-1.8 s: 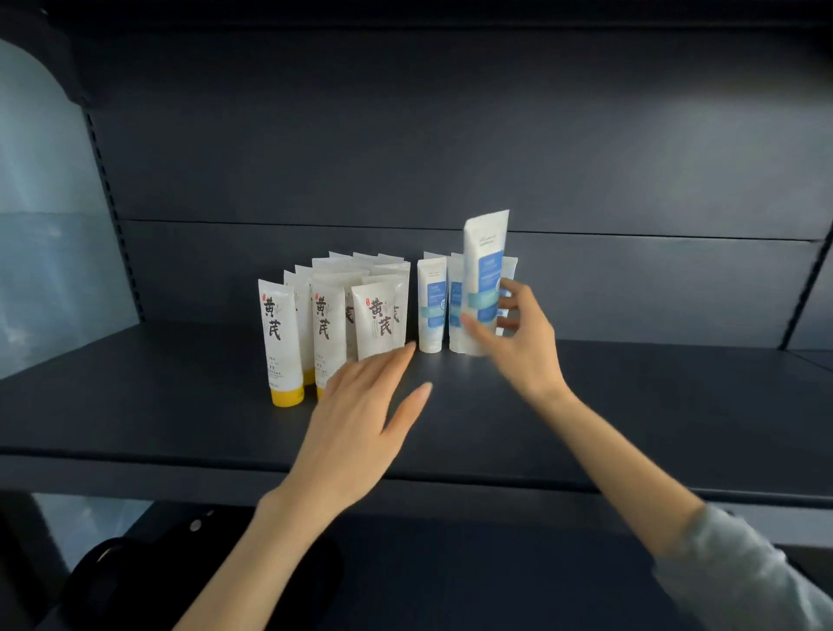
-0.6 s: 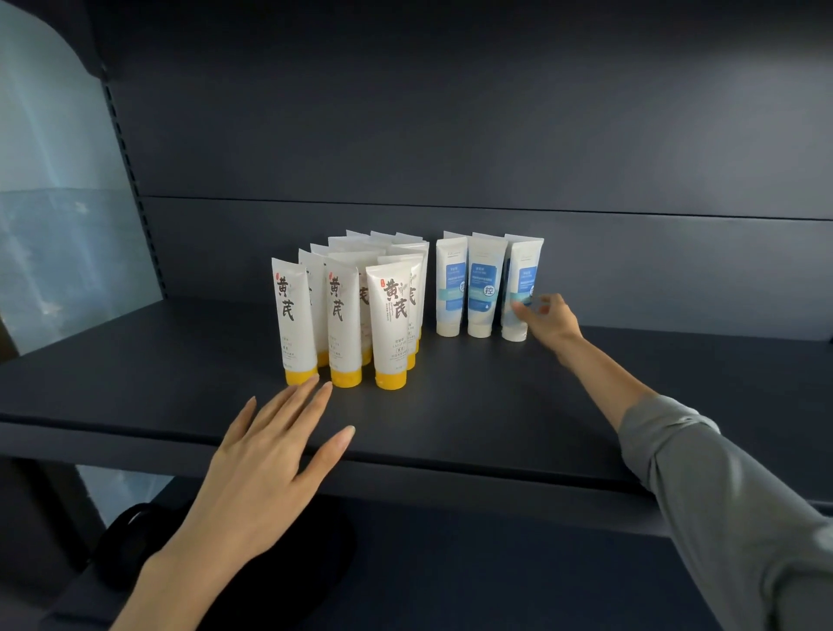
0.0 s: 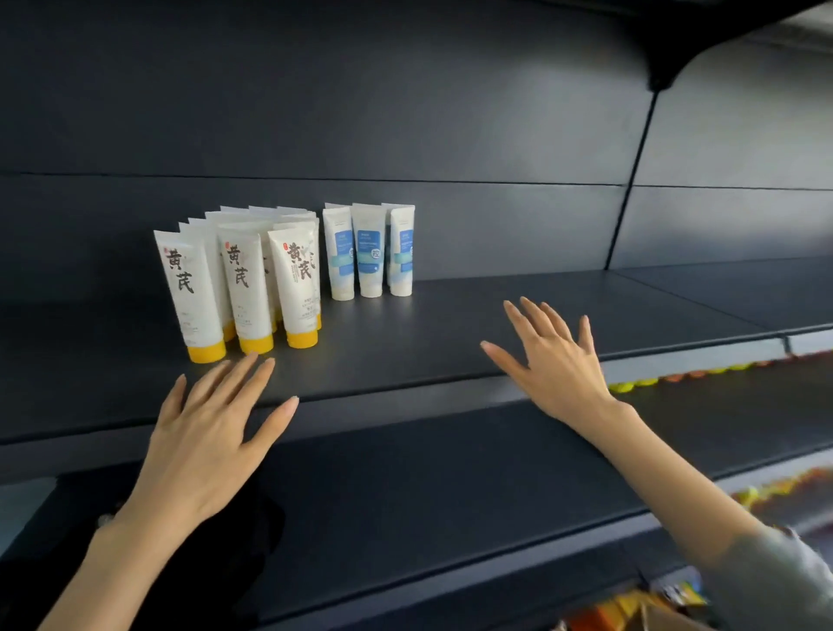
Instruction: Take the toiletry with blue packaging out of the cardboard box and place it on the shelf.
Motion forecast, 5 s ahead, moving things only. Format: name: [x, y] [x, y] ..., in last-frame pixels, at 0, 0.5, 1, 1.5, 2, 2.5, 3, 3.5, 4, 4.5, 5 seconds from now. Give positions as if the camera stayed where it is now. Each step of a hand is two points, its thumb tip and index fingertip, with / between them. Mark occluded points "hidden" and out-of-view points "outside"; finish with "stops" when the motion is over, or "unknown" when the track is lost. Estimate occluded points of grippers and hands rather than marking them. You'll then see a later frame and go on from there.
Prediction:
left hand: [290, 402]/[269, 350] [442, 458]/[397, 394] [686, 578]/[636, 512] [749, 588]/[728, 541] outside/[738, 601] outside outside/[755, 625] outside outside outside outside
right hand: [488, 344]/[508, 297] [691, 492]/[700, 424] outside outside outside outside outside outside outside outside outside

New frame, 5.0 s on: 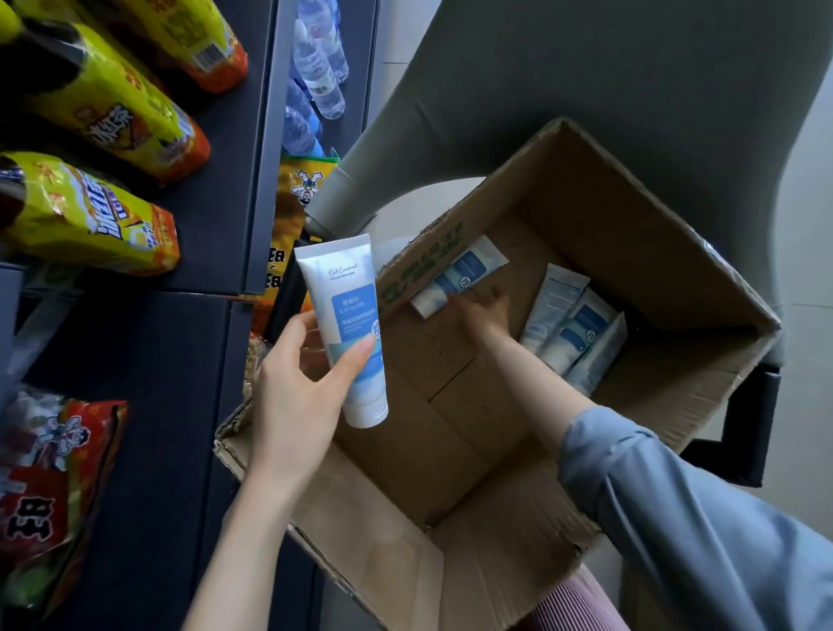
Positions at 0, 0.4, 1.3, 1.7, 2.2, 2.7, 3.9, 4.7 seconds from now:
white and blue tube: [349, 329] [312, 333] [206, 593] hidden hidden hidden hidden hidden
white and blue tube: [459, 276] [459, 273] [439, 407] outside hidden hidden hidden hidden
left hand: [372, 340]/[351, 315] [336, 340]/[319, 324] [233, 609]/[214, 571] unknown
right hand: [449, 293]/[493, 288] [435, 277]/[453, 282] [424, 420]/[421, 402] outside unknown

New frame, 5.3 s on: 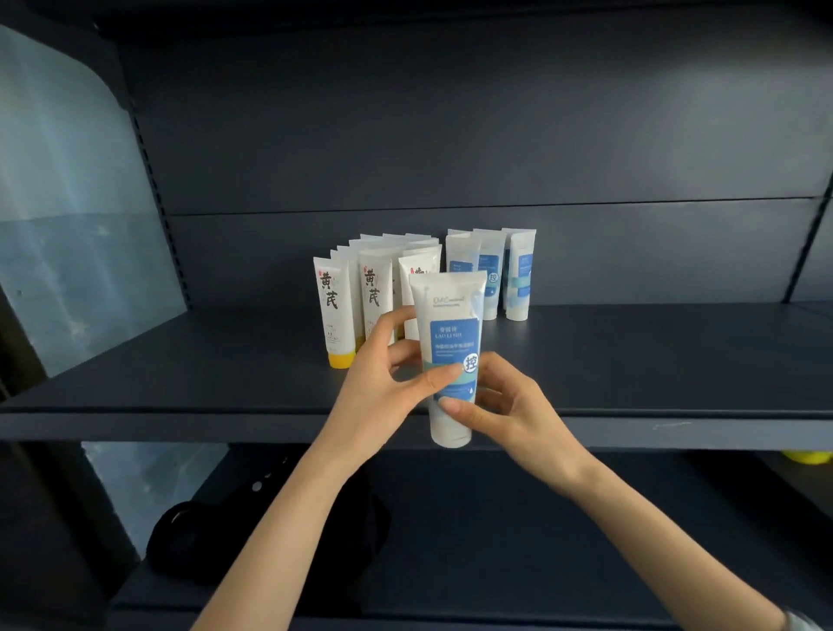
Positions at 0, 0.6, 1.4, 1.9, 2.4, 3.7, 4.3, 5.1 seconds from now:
white and blue tube: [450, 356] [514, 259] [490, 280] [495, 283] [495, 283] hidden hidden hidden
left hand: [459, 366]/[431, 309] [377, 387]/[349, 376] [381, 392]/[354, 371] [388, 412]/[363, 355] [512, 526]/[466, 464] outside outside outside
right hand: [444, 399]/[440, 369] [497, 282]/[511, 272] [479, 303]/[497, 290] [528, 308]/[549, 281] [715, 523]/[744, 437] outside outside outside

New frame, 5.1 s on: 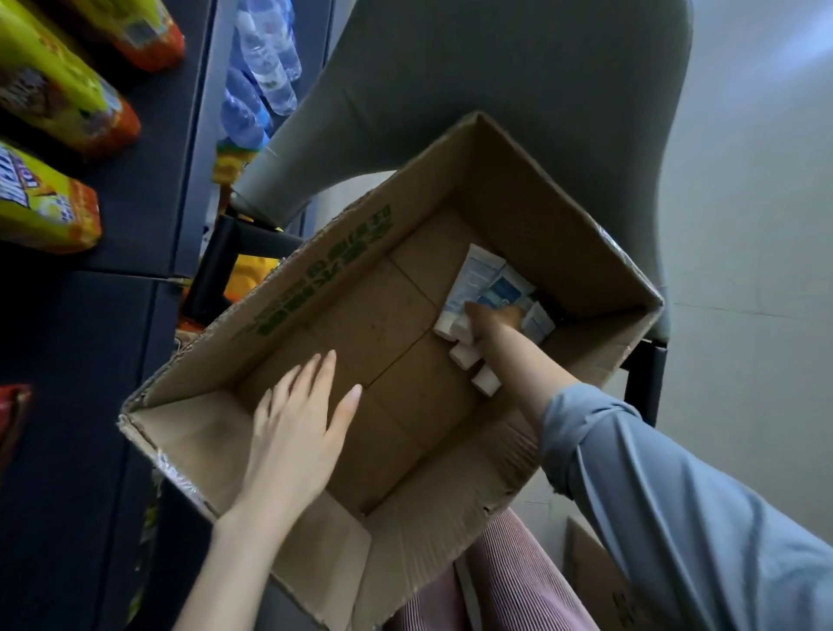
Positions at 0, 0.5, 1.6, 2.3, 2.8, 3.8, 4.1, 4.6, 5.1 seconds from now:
white and blue tube: [501, 297] [395, 316] [265, 354] [267, 372] [166, 442] hidden hidden hidden hidden
white and blue tube: [469, 289] [469, 289] [472, 273] [451, 265] [374, 304] hidden hidden hidden hidden
left hand: [354, 387]/[331, 340] [337, 338]/[335, 307] [276, 360]/[287, 354] [268, 370]/[289, 358] [193, 442]/[212, 396] unknown
right hand: [465, 299]/[502, 309] [372, 348]/[402, 311] [429, 315]/[459, 271] [436, 306]/[462, 267] [350, 376]/[345, 309] unknown

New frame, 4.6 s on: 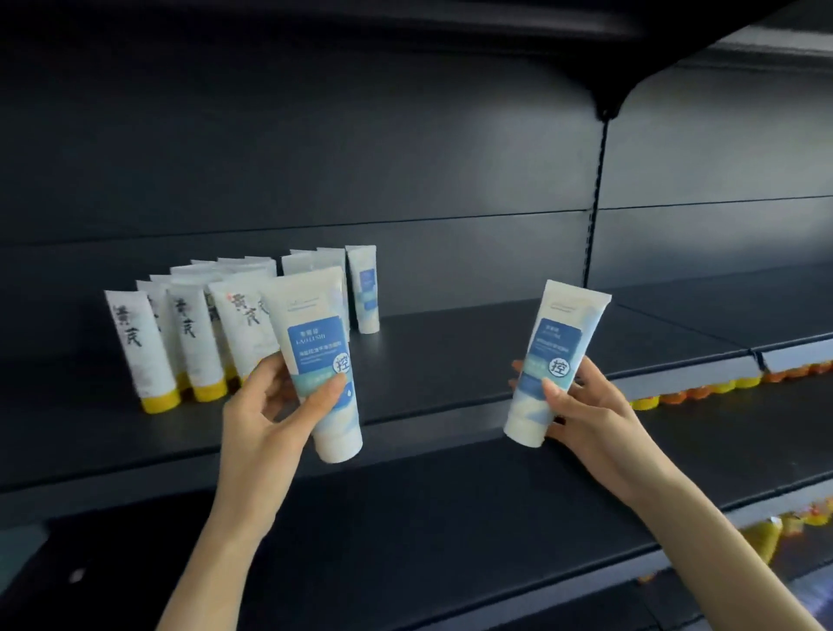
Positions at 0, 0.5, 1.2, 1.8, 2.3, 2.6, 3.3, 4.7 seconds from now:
white and blue tube: [319, 364] [207, 338] [250, 315] [260, 307] [286, 308] [294, 323] [300, 295] [296, 310]
white and blue tube: [554, 363] [410, 279] [366, 292] stops
left hand: [341, 384]/[331, 353] [227, 356]/[215, 325] [270, 332]/[257, 304] [279, 315]/[266, 295] [304, 321]/[288, 298] [316, 342]/[294, 315] [218, 411]/[200, 359] [137, 481]/[92, 423]
right hand: [544, 386]/[531, 344] [401, 296]/[396, 276] [361, 306]/[367, 295] [389, 305]/[390, 285] [304, 380]/[308, 311] [295, 374]/[308, 305] [278, 324]/[302, 282] [309, 345]/[332, 305]

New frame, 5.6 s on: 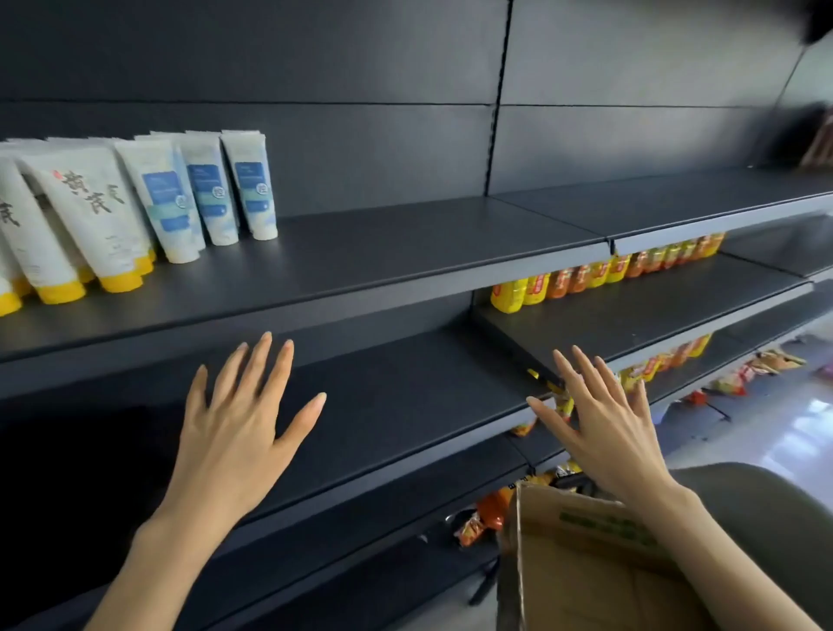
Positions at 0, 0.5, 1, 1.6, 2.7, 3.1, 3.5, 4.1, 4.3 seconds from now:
white and blue tube: hidden outside outside outside [646, 617] [614, 544] [609, 544] [601, 533] [598, 535]
left hand: [320, 399]/[283, 354] [541, 445]/[488, 393] [594, 465]/[567, 431] [609, 541]/[595, 520] [596, 554]/[590, 544] [614, 544]/[608, 539] [612, 555]/[607, 549] [604, 541]/[597, 540] [601, 544]/[595, 541]
right hand: [535, 404]/[557, 345] [715, 505]/[730, 455] [711, 537]/[746, 519] [645, 595]/[676, 614] [627, 611]/outside [597, 557]/[620, 555] [591, 552]/[619, 553] outside outside

